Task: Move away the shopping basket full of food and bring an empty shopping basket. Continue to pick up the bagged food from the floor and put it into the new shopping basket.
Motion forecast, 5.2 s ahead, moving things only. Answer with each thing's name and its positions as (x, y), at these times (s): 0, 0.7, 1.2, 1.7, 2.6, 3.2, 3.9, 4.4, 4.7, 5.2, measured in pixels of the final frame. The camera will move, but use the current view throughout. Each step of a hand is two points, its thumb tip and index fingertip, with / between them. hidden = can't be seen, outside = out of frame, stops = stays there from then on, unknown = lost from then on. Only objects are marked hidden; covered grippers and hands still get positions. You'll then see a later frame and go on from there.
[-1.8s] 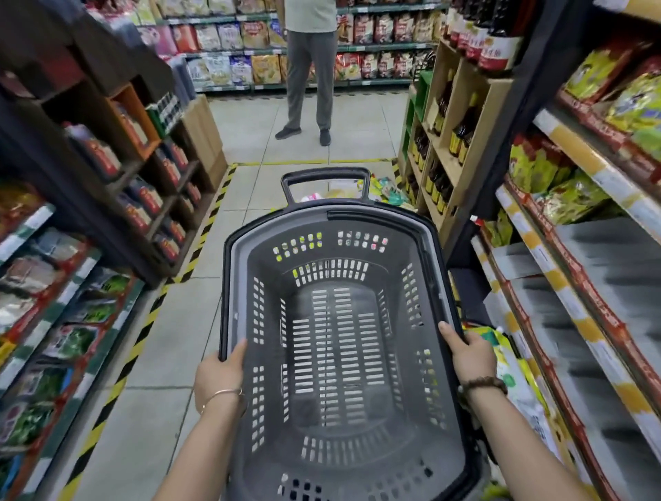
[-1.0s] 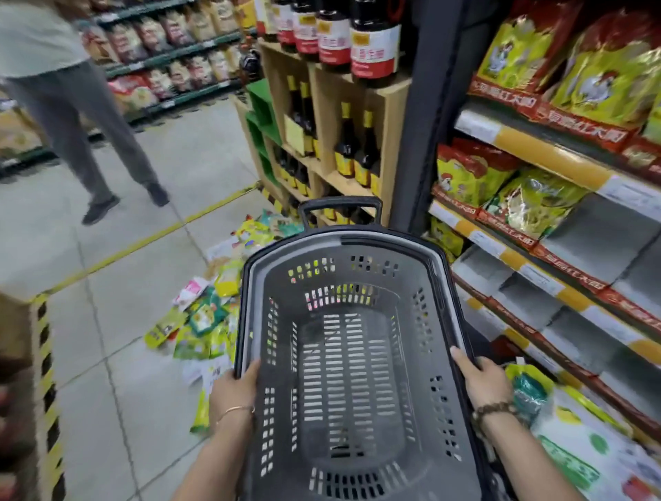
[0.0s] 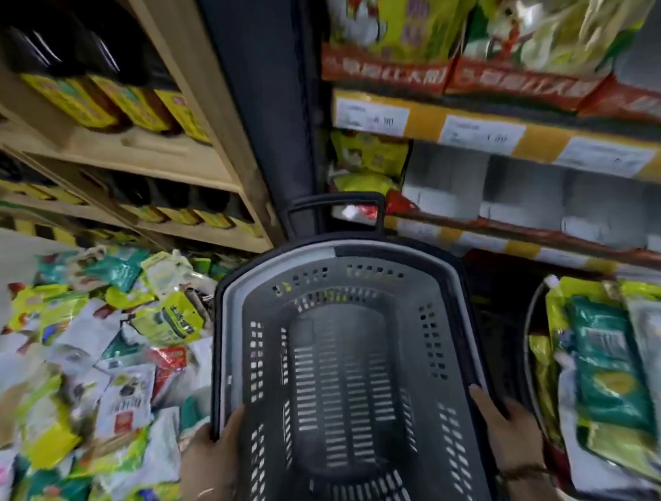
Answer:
gray shopping basket: (346, 387) (351, 434) (365, 403) (371, 394) (371, 337) stops
white mushroom seasoning pouch: hidden outside outside outside outside outside outside outside outside (114, 485)
yellow chicken bouillon bag: hidden outside outside outside outside outside outside outside (159, 477) (158, 457)
left hand: (249, 396)/(242, 427) (259, 443)/(249, 475) (282, 380)/(274, 394) (283, 370)/(274, 379) outside outside outside outside outside (103, 465)/(94, 469)
right hand: (467, 382)/(488, 422) (467, 449)/(486, 491) (469, 404)/(473, 435) (468, 398)/(472, 425) (217, 490)/(217, 460) outside outside/(164, 496) outside/(169, 487) (165, 470)/(160, 460) (196, 423)/(186, 415)

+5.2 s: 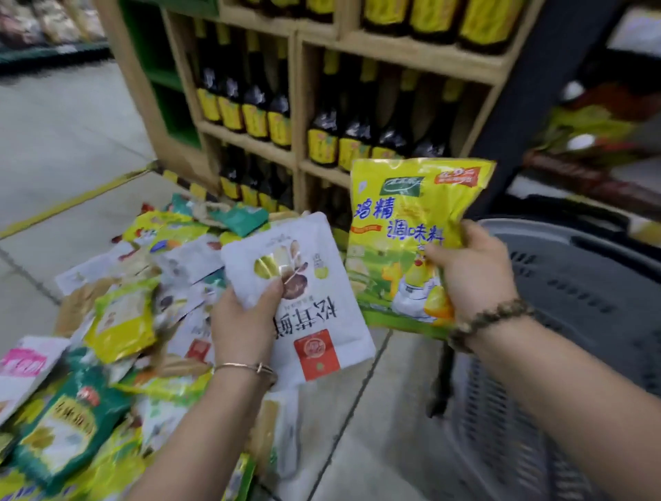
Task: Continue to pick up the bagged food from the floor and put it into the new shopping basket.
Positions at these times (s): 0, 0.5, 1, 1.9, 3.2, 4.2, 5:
white mushroom seasoning pouch: (297, 300) (556, 312) (494, 349) (456, 360) stops
yellow chicken bouillon bag: (408, 246) outside (552, 374) (502, 384) stops
yellow-green pouch with blue patch: (175, 457) (175, 457) (175, 457) (175, 457) (175, 457) (175, 457) (202, 490)
left hand: (291, 274)/(285, 270) (540, 284)/(547, 273) (498, 324)/(488, 322) (481, 367)/(476, 347) (538, 297)/(534, 280) (175, 434)/(166, 409) outside
right hand: (435, 248)/(441, 221) outside (597, 367)/(588, 349) (518, 376)/(516, 372) (547, 313)/(550, 295) (212, 377)/(210, 354) (224, 449)/(230, 447)

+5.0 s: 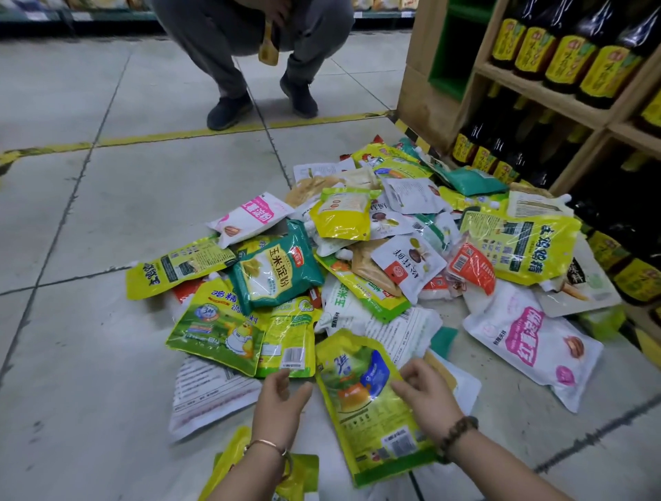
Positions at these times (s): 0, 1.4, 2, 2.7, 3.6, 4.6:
yellow-green pouch with blue patch: (370, 405) (332, 416) (413, 374) hidden outside outside
white corn starch bag: (387, 329) (384, 364) (552, 368) hidden outside outside
left hand: (312, 388)/(292, 372) (329, 393)/(324, 398) (411, 339)/(402, 327) outside outside outside
right hand: (392, 383)/(404, 385) (379, 378)/(404, 361) (558, 368)/(569, 353) unknown

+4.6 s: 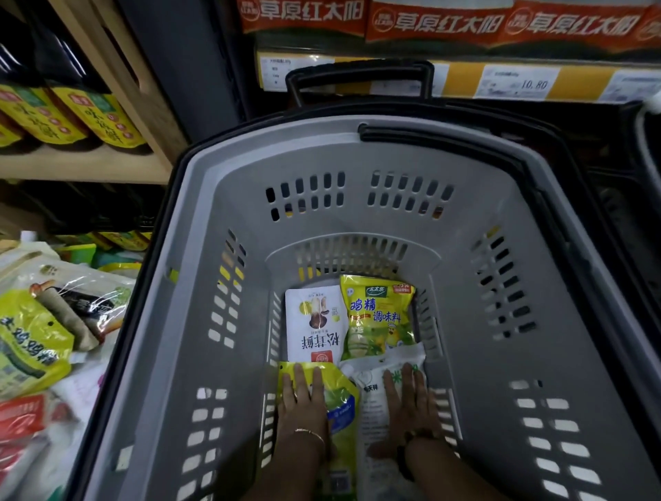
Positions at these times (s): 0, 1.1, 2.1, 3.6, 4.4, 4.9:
yellow-green pouch with blue patch: (325, 424) (326, 396) stops
white corn starch bag: (390, 424) (388, 389) stops
left hand: (328, 432)/(308, 361) (279, 384)/(246, 302) outside outside outside outside
right hand: (358, 438)/(399, 361) (353, 375)/(359, 303) outside outside outside outside

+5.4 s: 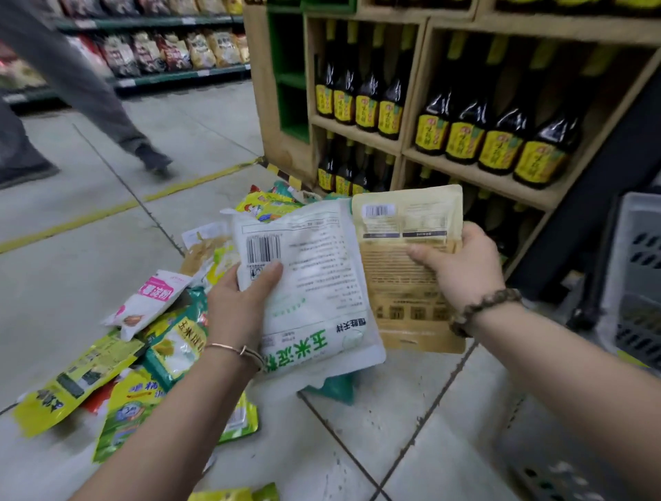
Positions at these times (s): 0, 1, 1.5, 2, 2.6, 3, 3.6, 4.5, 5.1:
white corn starch bag: (305, 294) outside (603, 351) (584, 347) (581, 354) (595, 358) (595, 358) hidden hidden
tan-brown seasoning pouch: (411, 269) outside (658, 394) (655, 390) outside (658, 405) stops
yellow spouted pouch with dark green base: (222, 496) (222, 496) (222, 496) (222, 496) (222, 496) (222, 496) (222, 496) (222, 496) outside
left hand: (283, 264)/(281, 258) outside (588, 324)/(571, 320) (613, 366)/(606, 340) (602, 372)/(595, 339) (632, 321)/(622, 300) (549, 205)/(536, 174) (179, 452)/(172, 420) outside
right hand: (416, 238)/(439, 225) outside outside (638, 383)/(637, 386) (640, 378)/(648, 367) outside (565, 213)/(563, 184) (260, 417)/(253, 395) outside/(231, 496)

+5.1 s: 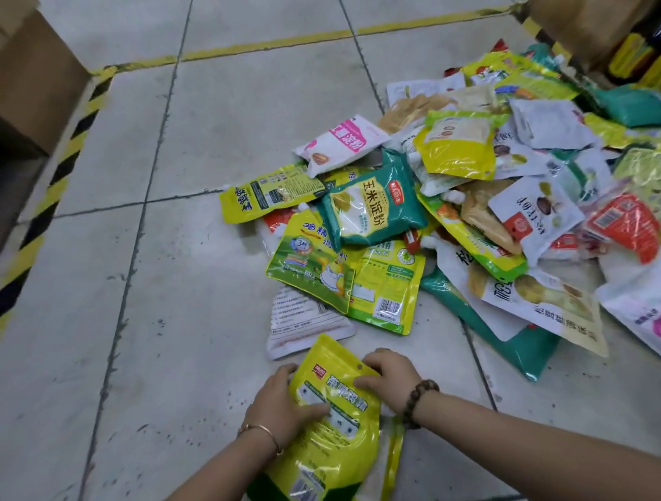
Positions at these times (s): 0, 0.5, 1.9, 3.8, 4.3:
yellow spouted pouch with dark green base: (322, 424) (293, 423) (468, 352) hidden hidden
yellow spouted pouch with light green top: (386, 460) (386, 460) outside hidden hidden
left hand: (336, 409)/(308, 365) (292, 406)/(287, 393) (431, 300)/(424, 302) unknown
right hand: (349, 379)/(360, 380) (399, 359)/(408, 368) (651, 340)/(656, 328) unknown

